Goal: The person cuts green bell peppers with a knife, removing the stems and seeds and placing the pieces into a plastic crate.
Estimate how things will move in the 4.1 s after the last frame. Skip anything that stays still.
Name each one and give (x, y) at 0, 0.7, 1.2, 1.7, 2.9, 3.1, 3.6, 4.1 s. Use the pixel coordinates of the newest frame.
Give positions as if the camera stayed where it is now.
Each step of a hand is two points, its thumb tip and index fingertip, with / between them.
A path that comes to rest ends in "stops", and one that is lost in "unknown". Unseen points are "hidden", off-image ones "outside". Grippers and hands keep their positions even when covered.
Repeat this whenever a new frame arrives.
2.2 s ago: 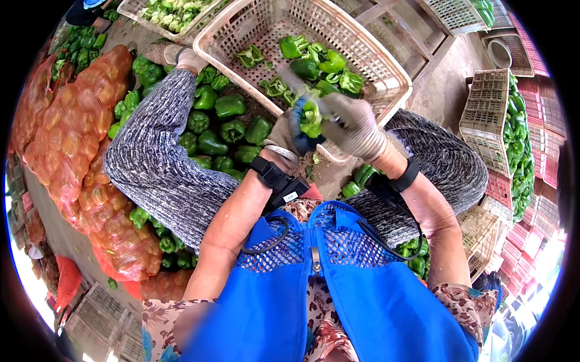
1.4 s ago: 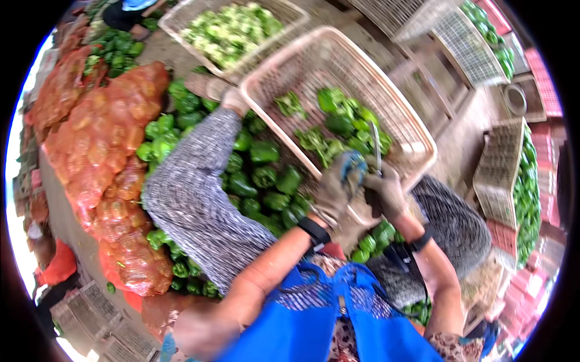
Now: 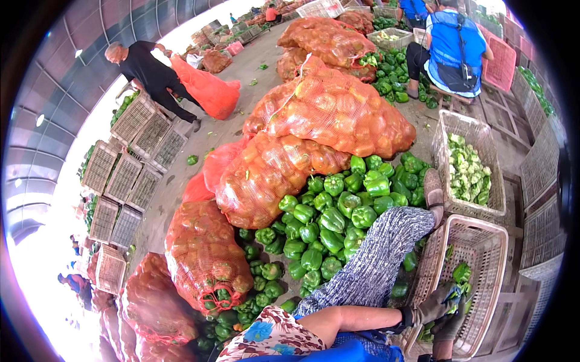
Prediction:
knife: hidden hidden hidden outside hidden hidden (477, 312) (492, 313)
green pepper core piece: (453, 299) (444, 308) hidden hidden hidden hidden hidden hidden
light green bell pepper: hidden hidden hidden hidden hidden hidden (458, 314) (473, 319)
left hand: (453, 298)/(456, 286) (442, 315)/(447, 304) (429, 353)/(428, 356) (433, 325)/(431, 327) (460, 349)/(472, 338) outside/(507, 339) (453, 317)/(459, 307) (466, 292)/(463, 293)
right hand: (464, 297)/(451, 292) (527, 275)/(517, 282) (491, 353)/(484, 355) outside unknown

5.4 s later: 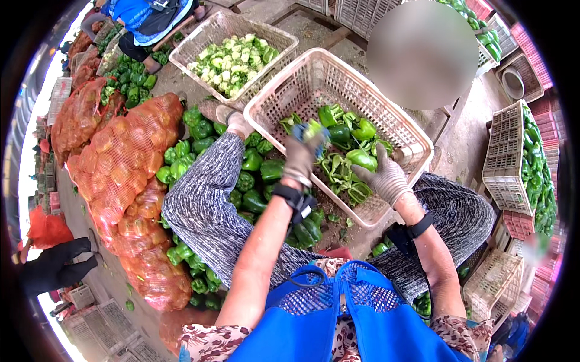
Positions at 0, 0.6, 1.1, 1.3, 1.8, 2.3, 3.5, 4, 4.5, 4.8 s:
knife: hidden hidden hidden hidden hidden (494, 231) (386, 167) (386, 182) (387, 199) (402, 151)
large green bell pepper: hidden hidden hidden hidden (410, 235) (478, 230) (353, 162) (354, 163) (358, 162) (361, 155)
left hand: (323, 128)/(314, 126) (299, 130)/(299, 127) (311, 154)/(306, 149) (318, 157)/(311, 151) (317, 156)/(310, 151) (373, 153)/(370, 142) (370, 186)/(333, 137) (363, 184)/(343, 147) (351, 181)/(351, 142) (361, 178)/(329, 131)
right hand: (356, 164)/(376, 148) (482, 203)/(481, 207) (422, 232)/(418, 242) (419, 236)/(415, 243) (415, 236)/(414, 244) (485, 238)/(479, 232) (382, 198)/(380, 171) (369, 185)/(379, 159) (384, 177)/(373, 184) (380, 172)/(381, 157)

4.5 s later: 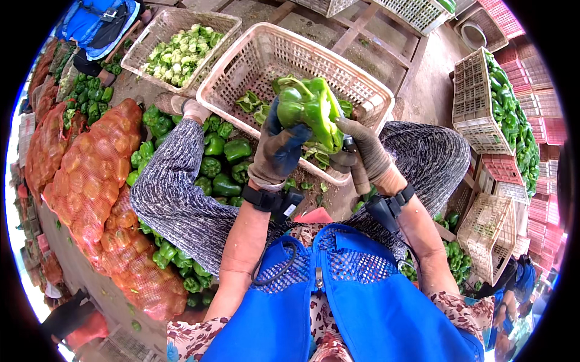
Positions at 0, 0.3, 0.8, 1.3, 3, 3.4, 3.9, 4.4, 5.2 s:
knife: (349, 145) (359, 99) (348, 97) (354, 83) (317, 95) (322, 96) (326, 92) (329, 96) hidden
large green bell pepper: (310, 110) (316, 109) (320, 120) (323, 98) (307, 113) (305, 128) (305, 117) (309, 114) (330, 155)
left hand: (304, 128)/(300, 93) (316, 126)/(275, 85) (319, 141)/(296, 117) (251, 111)/(262, 104) (299, 118)/(298, 110) (295, 119)/(298, 115) (283, 115)/(291, 110) (299, 119)/(297, 113) (338, 163)/(333, 149)
right hand: (341, 122)/(332, 132) (339, 122)/(339, 109) (338, 124)/(339, 105) (348, 90)/(348, 95) (312, 122)/(314, 103) (311, 119)/(311, 116) (318, 104)/(317, 113) (327, 104)/(324, 117) (354, 8)/(340, 24)

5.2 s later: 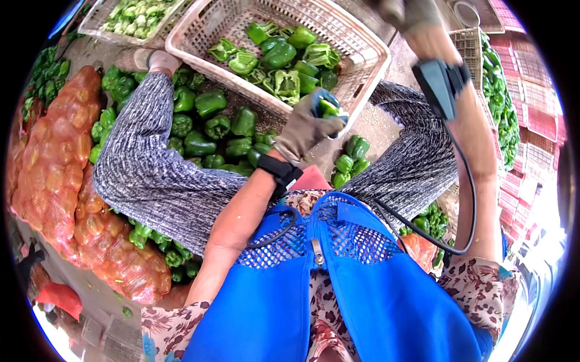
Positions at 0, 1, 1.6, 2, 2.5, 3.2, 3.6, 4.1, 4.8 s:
knife: hidden hidden hidden (468, 65) (338, 54) (304, 68) (289, 76) (298, 75) (304, 47)
dark green bell pepper: hidden (361, 149) (360, 140) (373, 149) (288, 71) (280, 84) (276, 82) (260, 80) (279, 69)
left hand: (338, 117)/(331, 101) (365, 157)/(354, 132) (363, 150)/(344, 129) (369, 167)/(361, 134) (301, 100)/(259, 61) (282, 106)/(248, 77) (274, 100)/(247, 76) (250, 90)/(245, 74) (287, 82)/(250, 68)
right hand: outside (496, 102)/(489, 91) (494, 95)/(479, 75) (468, 70)/(455, 59) (340, 92)/(332, 73) (289, 101)/(292, 96) (298, 99)/(304, 100) (295, 88)/(295, 90) (300, 86)/(297, 59)

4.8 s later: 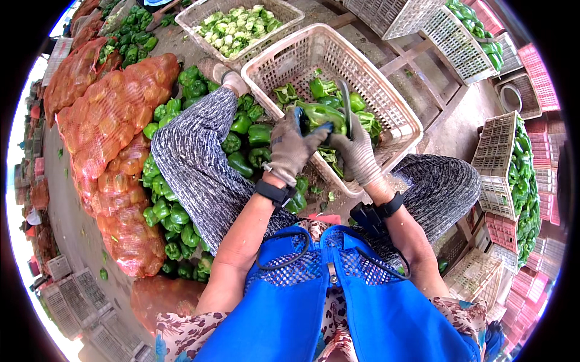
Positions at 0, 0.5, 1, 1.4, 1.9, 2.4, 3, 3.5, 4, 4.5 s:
knife: (347, 107) (356, 114) (372, 99) (310, 120) (335, 115) (365, 104) (364, 105) (375, 99) (379, 101) (368, 91)
dark green bell pepper: (323, 119) (330, 129) (345, 124) (332, 132) (329, 141) (327, 128) (334, 124) (345, 143) (347, 135) (353, 108)
left hand: (327, 132)/(302, 112) (332, 144)/(314, 128) (278, 115)/(297, 105) (316, 126)/(326, 129) (327, 134)/(325, 131) (308, 117)/(320, 125) (333, 124)/(326, 123) (354, 148)/(349, 133) (356, 133)/(353, 128) (360, 123)/(355, 91)
right hand: (335, 137)/(339, 116) (343, 144)/(342, 124) (374, 124)/(363, 126) (334, 144)/(339, 114) (332, 148)/(330, 141) (336, 126)/(339, 116) (345, 123)/(339, 128) (354, 111)/(356, 112) (355, 115)/(356, 108) (366, 100)/(357, 112)

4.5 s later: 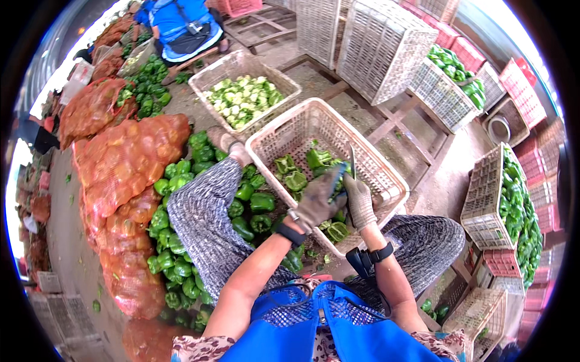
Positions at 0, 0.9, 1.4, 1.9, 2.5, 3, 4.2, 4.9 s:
knife: (353, 164) (351, 172) (342, 173) (336, 172) (344, 175) (314, 175) (298, 192) (340, 194)
green bell pepper: hidden hidden hidden hidden hidden (263, 207) (294, 198) (320, 217)
left hand: (346, 193)/(341, 165) (278, 189)/(279, 192) (222, 161)/(229, 162) (274, 219)/(266, 217) (289, 239)/(280, 224) (258, 200)/(261, 198) (291, 201)/(295, 194) (314, 219)/(312, 206)
right hand: (350, 173)/(344, 183) (359, 164)/(350, 173) (344, 176)/(330, 182) (344, 177)/(328, 176) (351, 182)/(331, 181) (314, 187)/(309, 193) (307, 211)/(312, 193) (336, 186)/(330, 201)

